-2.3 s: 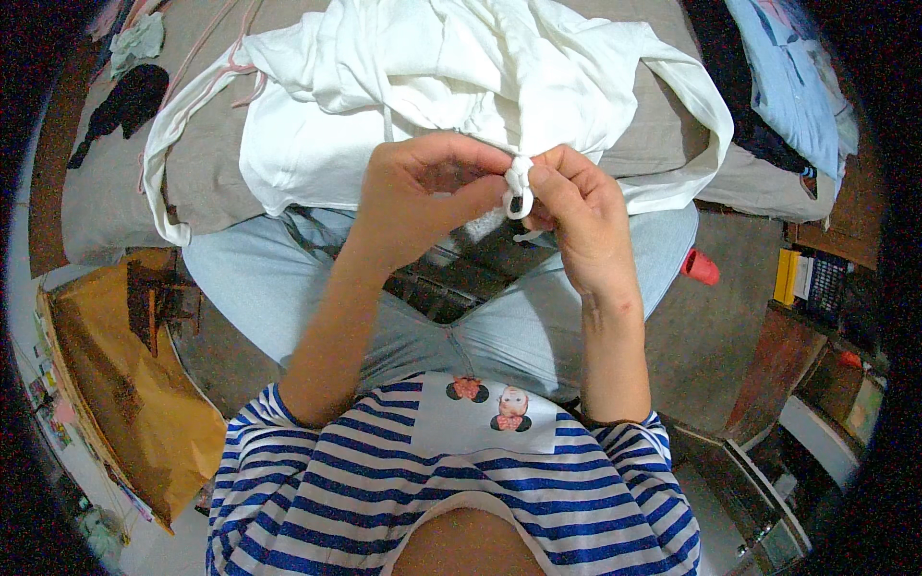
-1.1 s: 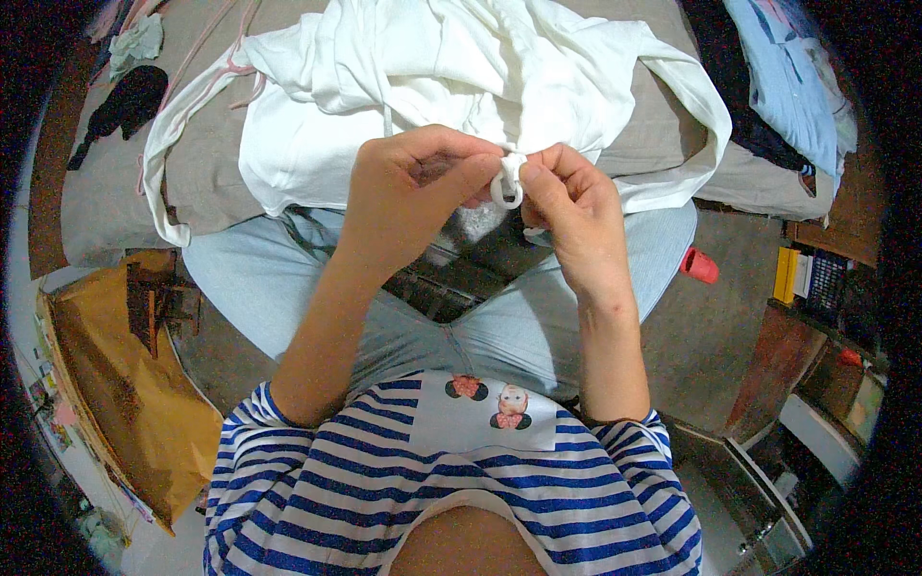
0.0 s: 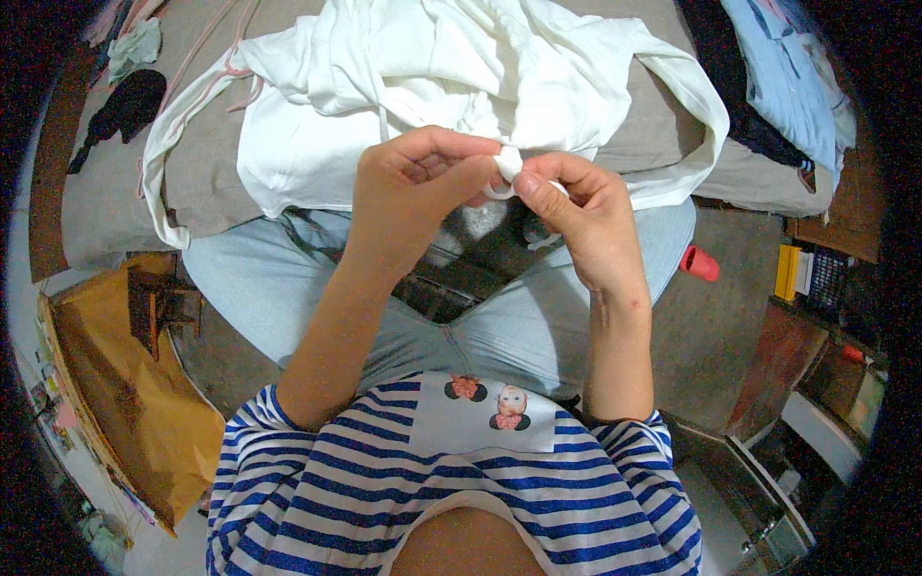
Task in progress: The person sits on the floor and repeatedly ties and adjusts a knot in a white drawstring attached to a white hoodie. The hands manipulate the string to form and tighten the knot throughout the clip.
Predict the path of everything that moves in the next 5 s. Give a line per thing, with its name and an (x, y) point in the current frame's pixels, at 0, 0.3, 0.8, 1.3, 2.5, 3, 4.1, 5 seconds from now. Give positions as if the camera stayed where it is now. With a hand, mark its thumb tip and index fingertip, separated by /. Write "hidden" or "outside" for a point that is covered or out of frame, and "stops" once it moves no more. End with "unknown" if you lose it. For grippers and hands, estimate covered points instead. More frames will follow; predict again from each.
left hand: (490, 163)/(492, 153) (482, 166)/(486, 150) (494, 175)/(494, 160) (493, 181)/(486, 168) (473, 185)/(488, 187) (476, 165)/(494, 191) (497, 176)/(505, 186) (492, 183)/(506, 188)
right hand: (523, 182)/(514, 181) (523, 178)/(518, 174) (525, 172)/(515, 169) (518, 167)/(507, 168) (516, 159)/(505, 163) (516, 163)/(503, 168) (723, 255)/(710, 251) (535, 187)/(544, 195)

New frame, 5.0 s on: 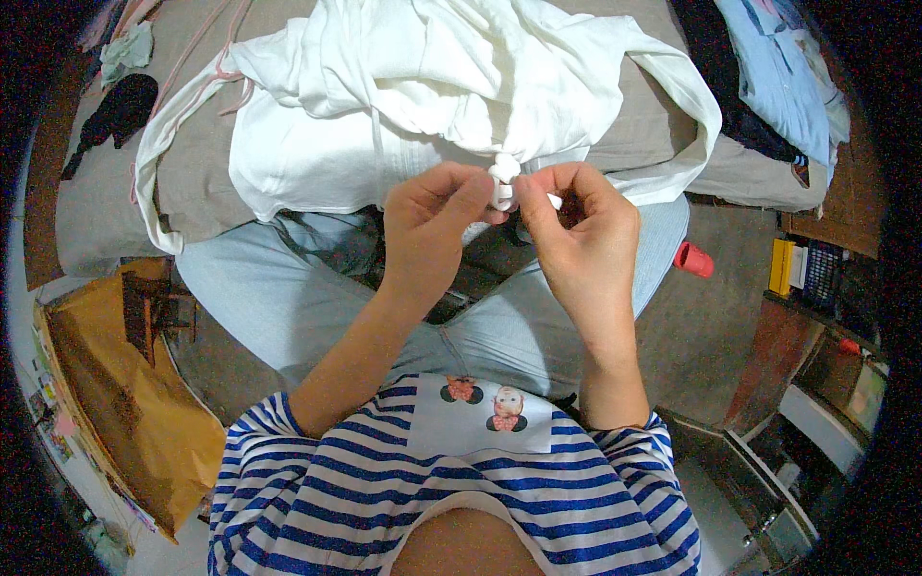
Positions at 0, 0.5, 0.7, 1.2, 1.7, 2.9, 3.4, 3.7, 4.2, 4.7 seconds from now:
left hand: (485, 183)/(499, 187) (498, 193)/(499, 185) (495, 188)/(499, 182) (488, 182)/(491, 180) (376, 164)/(379, 160) (487, 193)/(485, 184) (486, 199)/(490, 182) (488, 200)/(494, 187) (489, 199)/(487, 194) (473, 198)/(457, 198)
right hand: (528, 186)/(537, 194) (528, 181)/(538, 187) (524, 177)/(534, 183) (522, 196)/(499, 210) (539, 192)/(535, 196) (519, 214)/(525, 219) (528, 212)/(529, 217) (529, 208)/(521, 209) (521, 207)/(515, 205) (523, 207)/(514, 205)

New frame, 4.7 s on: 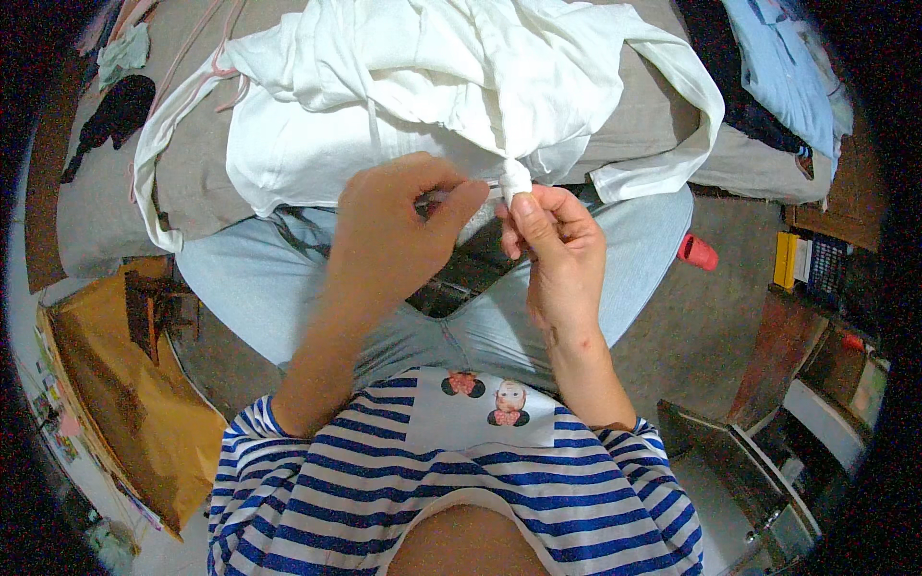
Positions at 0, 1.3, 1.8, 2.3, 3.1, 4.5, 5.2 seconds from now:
white hoodie drawstring: (514, 181) (501, 188) (495, 185) (491, 185) (494, 181) (486, 196) (477, 180)
left hand: (472, 190)/(456, 190) (459, 216)/(463, 183) (438, 223)/(424, 215) (454, 212)/(445, 199) (480, 194)/(464, 178) (480, 197)/(462, 185) (456, 200)/(464, 175)
right hand: (523, 198)/(514, 196) (511, 208)/(505, 203) (509, 207)/(502, 196) (501, 211)/(502, 194) (502, 215)/(504, 192) (630, 182)/(629, 176) (491, 182)/(490, 191)

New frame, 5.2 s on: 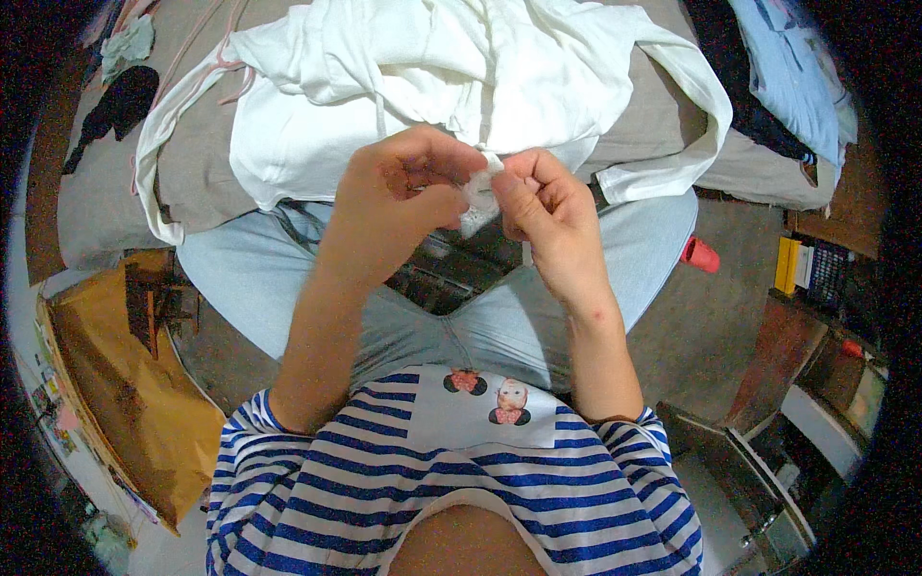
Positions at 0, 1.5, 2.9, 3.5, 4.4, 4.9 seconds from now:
left hand: (463, 196)/(472, 172) (468, 187)/(462, 192) (464, 184)/(466, 167) (464, 185)/(466, 180) (479, 181)/(479, 187) (484, 195)/(482, 187)
right hand: (499, 180)/(498, 188) (500, 184)/(505, 180) (501, 196)/(490, 194) (504, 196)/(492, 194) (514, 205)/(522, 199) (524, 205)/(529, 199)

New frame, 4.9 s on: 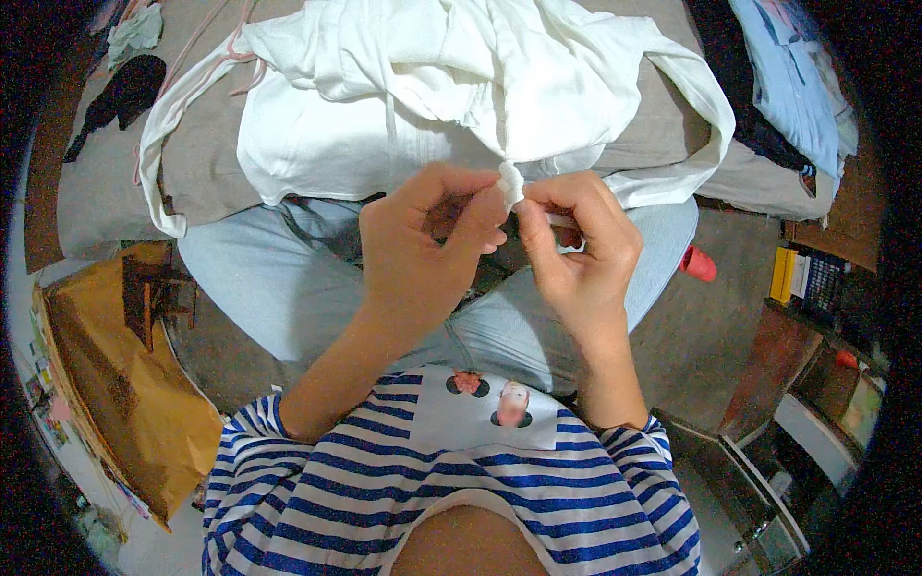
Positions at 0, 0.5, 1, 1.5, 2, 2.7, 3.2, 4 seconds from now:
left hand: (496, 197)/(493, 189) (491, 204)/(500, 188) (489, 194)/(496, 189) (500, 204)/(495, 187) (500, 199)/(492, 187) (503, 201)/(493, 183) (475, 176)/(498, 176) (488, 185)/(487, 184)
right hand: (534, 208)/(539, 202) (527, 204)/(535, 195) (532, 194)/(549, 183) (532, 193)/(553, 184) (534, 192)/(555, 184) (531, 187)/(553, 176) (531, 188)/(557, 177) (533, 195)/(548, 185)

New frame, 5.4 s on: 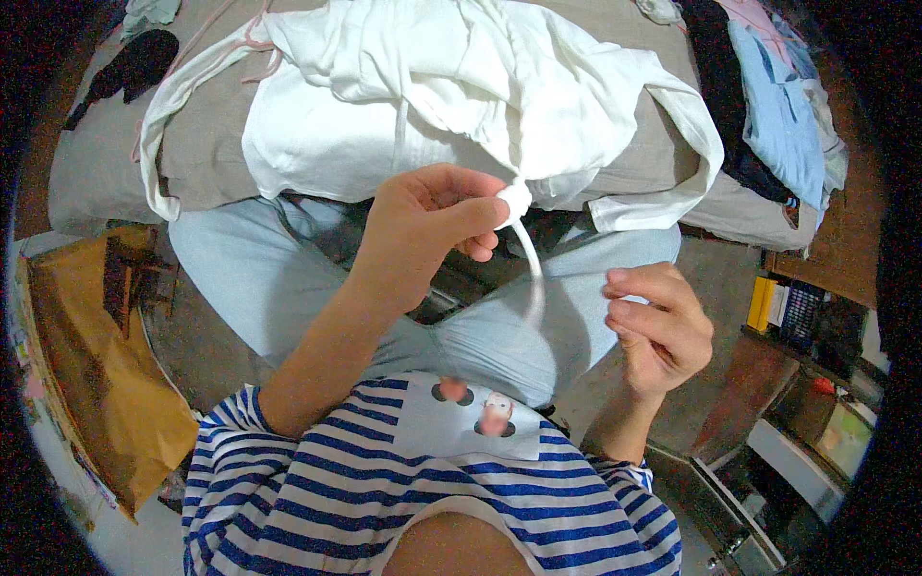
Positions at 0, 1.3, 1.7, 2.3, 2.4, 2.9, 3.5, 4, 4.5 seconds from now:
white hoodie drawstring: (516, 203) (515, 206) (517, 207) (525, 210) (527, 210) (526, 208) (526, 205) (535, 199) (540, 198)
left hand: (497, 203)/(497, 196) (500, 216)/(496, 203) (505, 215)/(499, 198) (509, 222)/(507, 206) (510, 223)/(508, 205) (509, 220)/(508, 201) (508, 221)/(509, 200) (515, 226)/(509, 213) (512, 220)/(515, 207)
right hand: (612, 315)/(615, 304) (555, 247)/(553, 259) (644, 295)/(605, 263) (585, 271)/(587, 269) (566, 253)/(570, 256) (543, 225)/(548, 225) (531, 221)/(540, 221) (533, 214)/(548, 217) (536, 215)/(555, 220)

